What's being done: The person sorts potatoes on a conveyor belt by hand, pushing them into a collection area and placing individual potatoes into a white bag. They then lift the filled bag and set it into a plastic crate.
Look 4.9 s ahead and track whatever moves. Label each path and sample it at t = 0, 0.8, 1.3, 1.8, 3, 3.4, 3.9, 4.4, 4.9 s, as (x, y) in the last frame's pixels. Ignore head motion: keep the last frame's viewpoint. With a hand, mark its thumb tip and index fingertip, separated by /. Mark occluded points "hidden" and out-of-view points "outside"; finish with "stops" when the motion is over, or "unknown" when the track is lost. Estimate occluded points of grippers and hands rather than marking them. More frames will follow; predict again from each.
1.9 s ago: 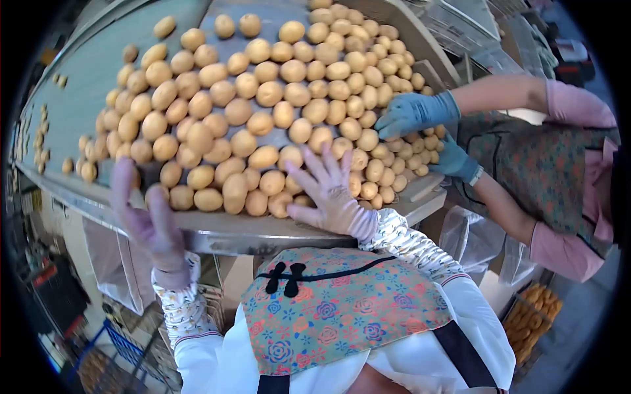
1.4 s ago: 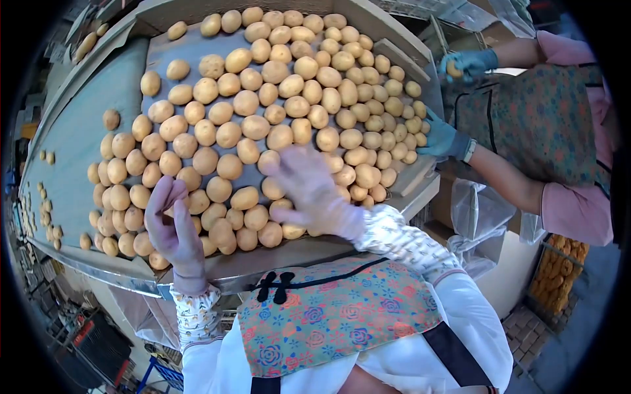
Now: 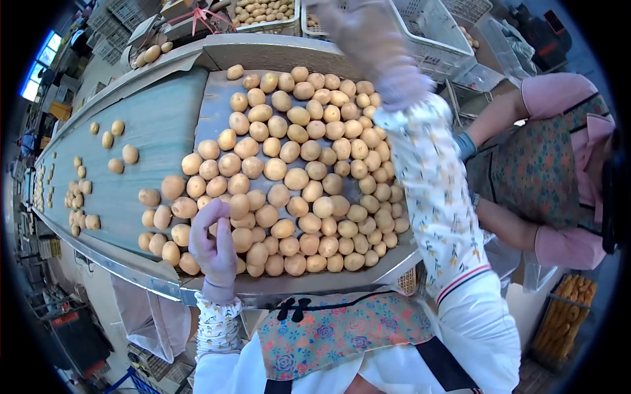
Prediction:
left hand: (220, 222)/(214, 203) (252, 223)/(238, 191) (201, 235)/(187, 213) (169, 237)/(136, 223) (185, 231)/(166, 205) (209, 221)/(188, 196) (221, 225)/(207, 198) (222, 226)/(210, 203) (194, 222)/(165, 204)
right hand: outside (309, 167)/(313, 137) (257, 109)/(272, 92) (201, 92)/(195, 63) (293, 232)/(293, 198) (332, 246)/(337, 207) (357, 147)/(369, 136) (421, 83)/(424, 67) (288, 174)/(288, 142)

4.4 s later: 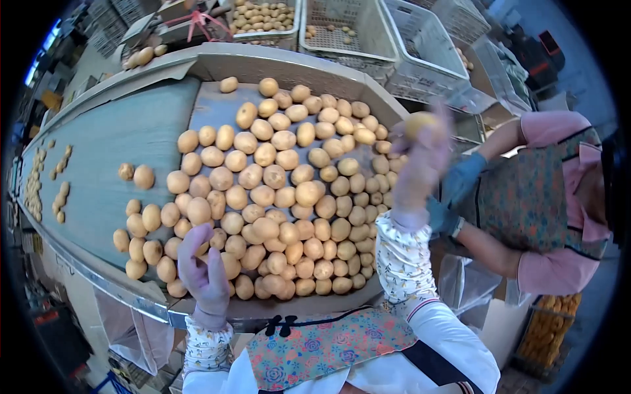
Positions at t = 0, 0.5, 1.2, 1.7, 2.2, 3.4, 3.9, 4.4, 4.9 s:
left hand: (212, 252)/(199, 228) (183, 247)/(153, 226) (196, 246)/(172, 221) (187, 247)/(170, 223) (166, 256)/(157, 230) (187, 250)/(174, 228) (183, 252)/(162, 230) (198, 241)/(182, 216) (184, 245)/(170, 222)
right hand: (424, 122)/(427, 103) (278, 197)/(279, 165) (319, 208)/(332, 178) (319, 243)/(325, 210) (242, 285)/(221, 260) (238, 201)/(238, 182) (143, 163)/(118, 143) (292, 244)/(288, 212) (279, 185)/(281, 152)

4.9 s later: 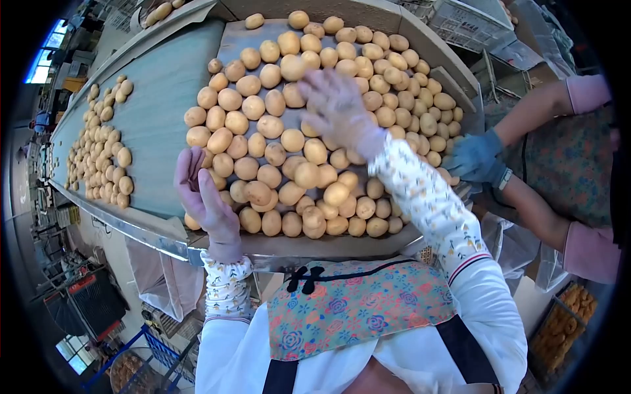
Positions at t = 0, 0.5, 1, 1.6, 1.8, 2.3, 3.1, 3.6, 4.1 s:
large oval potato with spots: (257, 192) (257, 192) (285, 185) (330, 179) (332, 177) (272, 159) (241, 172) hidden hidden
left hand: (198, 175)/(185, 153) (212, 173)/(193, 157) (292, 200)/(279, 157) (302, 206)/(294, 162) (301, 204)/(293, 163) (294, 198)/(277, 174) (296, 205)/(285, 194) (303, 204)/(296, 191) (282, 189)/(277, 174)
right hand: (308, 112)/(309, 77) (364, 146)/(372, 115) (318, 194)/(312, 148) (338, 206)/(314, 153) (336, 202)/(318, 155) (269, 185)/(247, 163) (248, 211)/(211, 188) (162, 73)/(134, 50) (340, 145)/(335, 113)

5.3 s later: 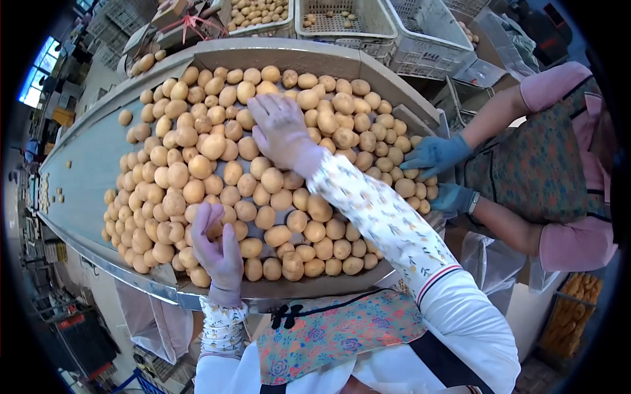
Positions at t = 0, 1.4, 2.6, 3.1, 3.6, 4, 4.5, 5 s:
rough-skinned potato: hidden hidden (228, 218) (222, 241) (250, 240) (257, 248) (239, 247) (229, 234)
small brownish potato: hidden hidden (247, 244) (243, 259) (269, 259) (270, 269) (256, 266) (246, 255)
large round tan potato: hidden hidden hidden hidden (278, 178) (277, 227) (255, 223) (240, 209)
left hand: (228, 227)/(204, 205) (227, 231)/(212, 209) (203, 209)/(235, 191) (203, 227)/(229, 223) (236, 233)/(259, 211) (237, 233)/(268, 214) (215, 236)/(245, 210) (217, 231)/(233, 204)
right hand: (257, 128)/(254, 106) (216, 131)/(208, 118) (290, 167)/(280, 152) (248, 151)/(240, 130) (278, 194)/(266, 162) (283, 203)/(264, 177) (288, 88)/(287, 75) (276, 171)/(265, 143)

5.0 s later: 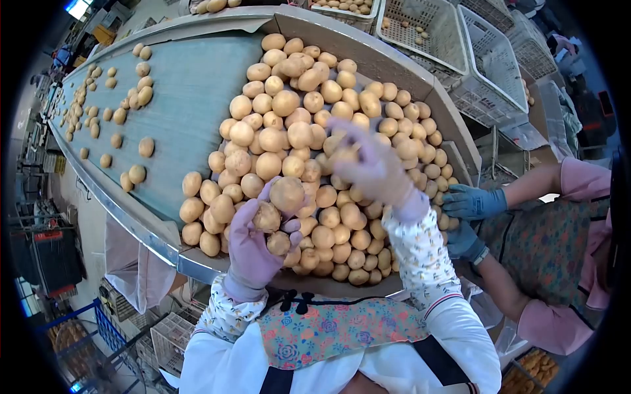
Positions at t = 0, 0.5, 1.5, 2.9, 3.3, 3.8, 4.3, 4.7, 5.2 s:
rough-skinned potato: (266, 217) (235, 241) hidden hidden hidden hidden hidden hidden hidden
round yellow potato: (345, 158) (113, 202) hidden hidden hidden hidden hidden hidden hidden
oblong pale yellow potato: hidden hidden hidden hidden hidden (366, 184) (350, 176) (350, 176) (287, 270)
blemished tan potato: hidden hidden hidden (230, 108) (230, 108) (249, 102) (315, 176) (327, 196) (244, 260)
left hand: (257, 211)/(278, 186) (252, 236)/(242, 212) (180, 278)/(183, 273) (269, 251)/(252, 218) (244, 232)/(234, 206) (259, 116)/(243, 97) (282, 215)/(270, 161) (223, 240)/(203, 212) (241, 253)/(262, 250)
right hand: (337, 168)/(333, 135) (98, 179)/(60, 144) (351, 201)/(344, 179) (328, 165)/(338, 135) (304, 132)/(309, 111) (362, 187)/(351, 174) (375, 164)/(329, 164) (372, 154)/(329, 165) (291, 271)/(264, 248)

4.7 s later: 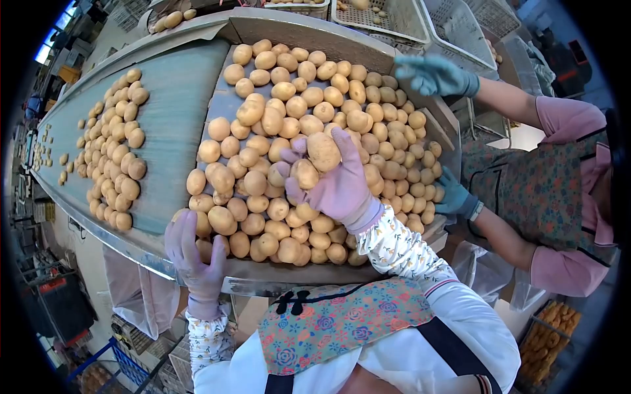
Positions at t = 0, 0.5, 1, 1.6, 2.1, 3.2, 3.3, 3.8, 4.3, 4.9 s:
oblong pale yellow potato: (323, 152) (276, 248) (268, 215) hidden hidden hidden hidden hidden hidden hidden
blemished tan potato: (305, 174) (238, 254) hidden hidden hidden hidden hidden hidden hidden hidden
left hand: (216, 240)/(192, 214) (233, 247)/(253, 241) (166, 278)/(141, 273) (223, 247)/(206, 229) (229, 243)/(207, 223) (266, 242)/(250, 217) (280, 240)/(272, 218) (288, 242)/(284, 220) (304, 249)/(300, 231) (290, 245)/(287, 224)
right hand: (341, 128)/(300, 144) (278, 247)/(252, 233) (271, 234)/(256, 180) (265, 234)/(245, 209) (239, 129)/(235, 92) (360, 194)/(369, 164) (350, 218)/(354, 186) (326, 183)/(330, 153) (307, 214)/(299, 187) (378, 137)/(376, 125)

